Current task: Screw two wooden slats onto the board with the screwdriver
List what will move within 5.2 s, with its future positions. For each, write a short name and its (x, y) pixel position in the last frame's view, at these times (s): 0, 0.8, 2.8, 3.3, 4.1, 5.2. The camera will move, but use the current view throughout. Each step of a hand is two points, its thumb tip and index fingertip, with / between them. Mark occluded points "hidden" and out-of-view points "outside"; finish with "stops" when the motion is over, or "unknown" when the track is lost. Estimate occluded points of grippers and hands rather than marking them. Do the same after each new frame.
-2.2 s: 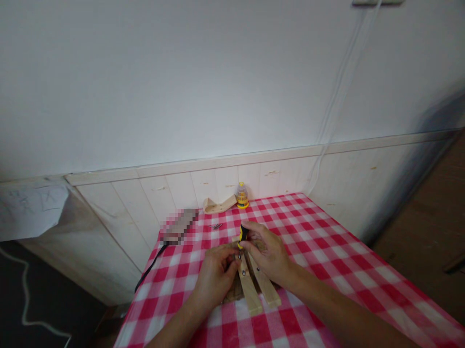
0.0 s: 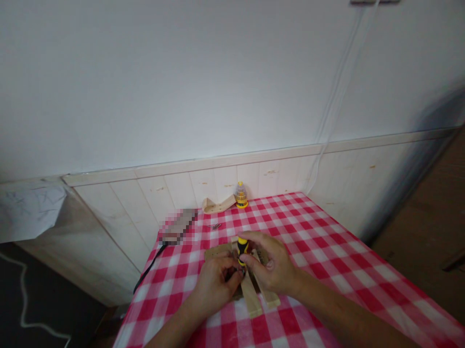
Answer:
yellow and black screwdriver: (243, 251) (243, 253) (245, 252) (243, 254) (248, 243) (244, 238)
left hand: (240, 271)/(244, 278) (240, 270)/(244, 278) (223, 297)/(234, 324) (239, 269)/(249, 275) (236, 266)/(243, 271) (234, 266)/(241, 249)
right hand: (245, 254)/(239, 236) (247, 254)/(239, 236) (246, 252)/(240, 239) (250, 255)/(240, 239) (249, 245)/(248, 226) (247, 240)/(244, 223)

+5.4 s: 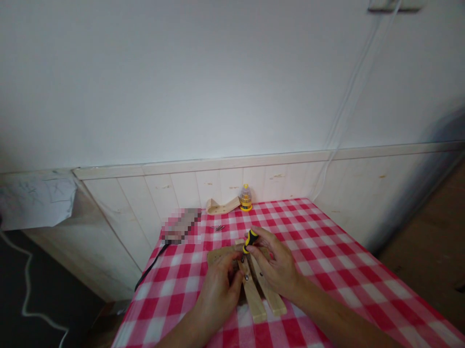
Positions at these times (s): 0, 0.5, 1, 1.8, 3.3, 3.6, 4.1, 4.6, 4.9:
yellow and black screwdriver: (249, 242) (246, 244) (246, 243) (247, 241) (252, 241) (251, 251) (253, 245) (250, 252) (252, 252)
left hand: (238, 270)/(246, 254) (238, 272)/(244, 254) (237, 271)/(243, 251) (238, 272)/(243, 253) (238, 269)/(243, 262) (238, 268)/(248, 272) (235, 270)/(243, 257) (243, 272)/(249, 279) (243, 272)/(249, 279)
right hand: (252, 245)/(250, 228) (252, 247)/(246, 228) (249, 247)/(244, 229) (250, 246)/(245, 226) (253, 247)/(253, 226) (253, 256)/(252, 234) (255, 250)/(256, 228) (252, 258)/(250, 234) (255, 250)/(252, 238)

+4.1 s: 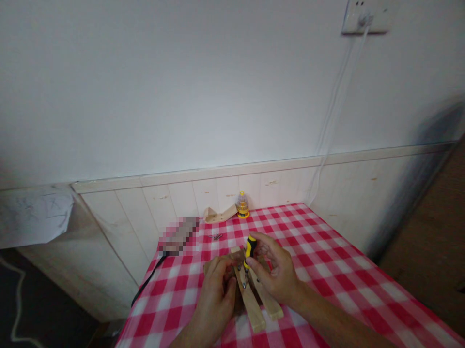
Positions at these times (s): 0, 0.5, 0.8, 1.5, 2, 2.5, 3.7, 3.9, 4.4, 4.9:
yellow and black screwdriver: (248, 252) (245, 259) (247, 259) (242, 267) (244, 261) (244, 265) (244, 263) (242, 264) (244, 265) (246, 262)
left hand: (232, 279)/(240, 265) (240, 281)/(246, 288) (241, 281)/(246, 287) (241, 280)/(248, 283) (240, 281)/(245, 289) stops
right hand: (251, 257)/(251, 235) (248, 265)/(245, 242) (250, 257)/(247, 245) (245, 269)/(236, 253) (240, 264)/(243, 251) (248, 265)/(236, 247) (243, 268)/(237, 247) (240, 268)/(234, 250) (247, 267)/(238, 249) (249, 264)/(241, 246)

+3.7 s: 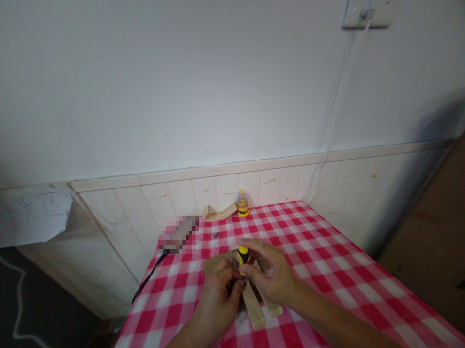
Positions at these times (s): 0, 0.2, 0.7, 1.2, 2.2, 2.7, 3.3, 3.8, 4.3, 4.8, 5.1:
right hand: (243, 265)/(236, 244) (239, 266)/(234, 248) (246, 264)/(237, 246) (249, 261)/(240, 244) (247, 261)/(242, 241) (245, 261)/(245, 243) (243, 261)/(241, 244) (249, 261)/(243, 242) stops

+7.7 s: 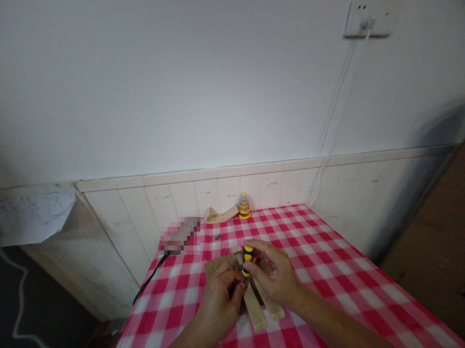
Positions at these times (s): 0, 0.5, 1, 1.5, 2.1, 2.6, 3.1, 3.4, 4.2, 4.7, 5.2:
yellow and black screwdriver: (247, 260) (247, 261) (246, 261) (247, 260) (247, 260) (254, 246) (252, 245) (250, 245) (249, 248) stops
left hand: (241, 280)/(247, 288) (241, 280)/(248, 286) (241, 280)/(247, 287) (241, 281)/(248, 287) (241, 280)/(247, 287) (239, 280)/(245, 284) (237, 279)/(242, 278) (233, 281)/(242, 268) (234, 278)/(240, 276) (234, 275)/(241, 275) (235, 273)/(241, 276)
right hand: (247, 261)/(244, 243) (252, 264)/(244, 244) (250, 264)/(245, 243) (249, 263)/(245, 243) (248, 264)/(246, 245) (257, 248)/(259, 228) (256, 249)/(255, 229) (254, 249)/(254, 229) (253, 251)/(251, 232) (251, 252)/(243, 232) (247, 252)/(247, 233)

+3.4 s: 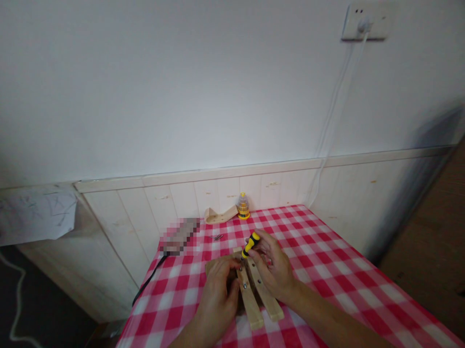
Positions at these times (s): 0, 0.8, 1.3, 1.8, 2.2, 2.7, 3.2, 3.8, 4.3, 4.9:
right hand: (254, 249)/(253, 230) (253, 251)/(250, 232) (250, 252)/(243, 233) stops

